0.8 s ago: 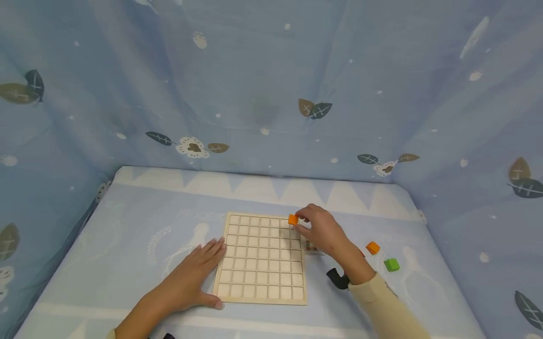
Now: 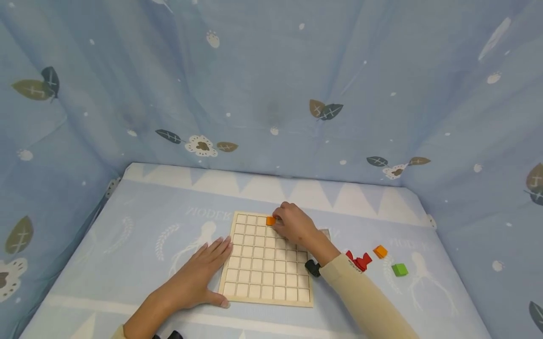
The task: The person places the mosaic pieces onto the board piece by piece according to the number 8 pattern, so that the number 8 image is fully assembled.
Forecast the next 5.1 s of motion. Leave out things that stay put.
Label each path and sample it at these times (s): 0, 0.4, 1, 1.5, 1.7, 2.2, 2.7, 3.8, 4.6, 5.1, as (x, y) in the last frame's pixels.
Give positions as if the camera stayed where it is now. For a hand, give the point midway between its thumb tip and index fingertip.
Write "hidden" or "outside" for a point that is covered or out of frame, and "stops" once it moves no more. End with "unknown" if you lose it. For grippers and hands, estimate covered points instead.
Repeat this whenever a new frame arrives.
red quarter-circle tile: (361, 263) (361, 263) (361, 263) (361, 263) (361, 263) (363, 261) (349, 243) (281, 222) stops
right hand: (271, 222) (268, 222) (296, 222) (353, 255) (361, 266) (360, 266) (347, 244) (279, 220) (305, 218) (349, 245)

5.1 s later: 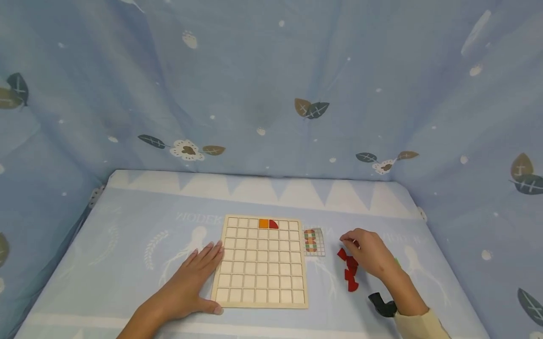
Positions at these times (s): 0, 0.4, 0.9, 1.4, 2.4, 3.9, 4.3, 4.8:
green square tile: (394, 262) (393, 261) (392, 260) (395, 256) (285, 232) (273, 233) stops
right hand: (341, 244) (377, 254) (392, 266) (392, 261) (283, 235) (333, 228) (365, 246) (373, 259)

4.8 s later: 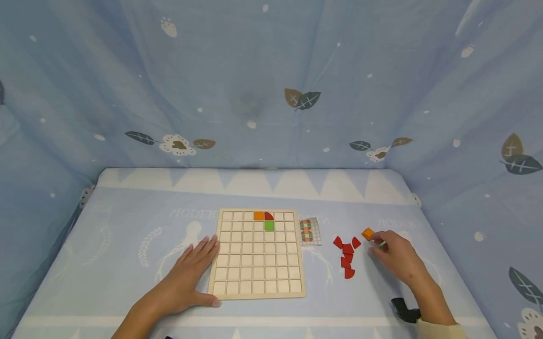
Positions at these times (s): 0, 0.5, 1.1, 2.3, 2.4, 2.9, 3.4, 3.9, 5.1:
red quarter-circle tile: (356, 243) (357, 242) (358, 240) (271, 234) stops
right hand: (369, 247) (353, 246) (357, 244) (274, 234) (274, 236) (273, 242) (269, 241) (303, 231) (386, 247)

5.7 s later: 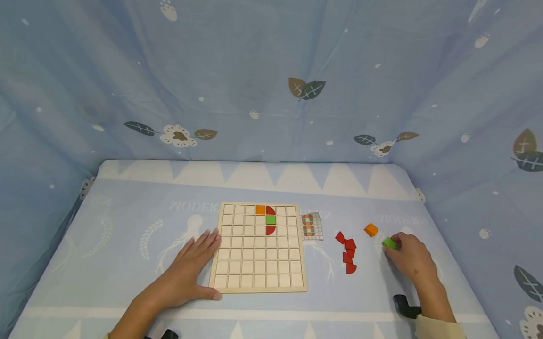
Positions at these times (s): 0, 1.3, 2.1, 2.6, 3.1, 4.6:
orange square tile: (371, 229) (333, 218) (262, 228) stops
green square tile: (389, 243) hidden (377, 238) stops
right hand: (388, 246) (330, 222) (258, 232) (260, 231) (303, 230) (333, 245)

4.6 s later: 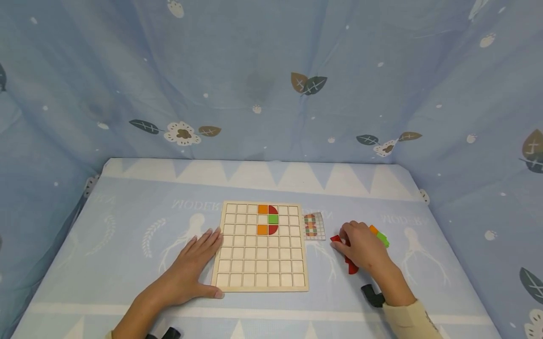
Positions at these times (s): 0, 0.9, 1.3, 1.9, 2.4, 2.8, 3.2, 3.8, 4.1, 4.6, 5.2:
red quarter-circle tile: (336, 239) (325, 231) (288, 224) (253, 227) stops
right hand: (336, 245) (324, 234) (288, 228) (251, 231) (251, 231) (269, 225) (317, 226) (355, 238) (372, 242) (381, 244) (376, 238)

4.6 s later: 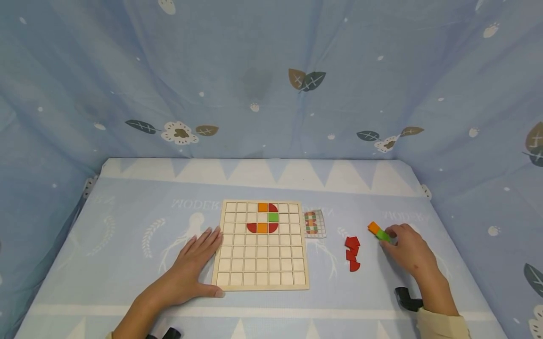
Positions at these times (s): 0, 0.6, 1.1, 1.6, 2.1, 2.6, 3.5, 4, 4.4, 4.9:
green square tile: (384, 235) (378, 229) (320, 212) (261, 216) (251, 217) stops
right hand: (383, 241) (378, 236) (320, 217) (260, 220) (250, 218) (258, 218) (348, 222) (371, 228) (373, 234) (356, 238)

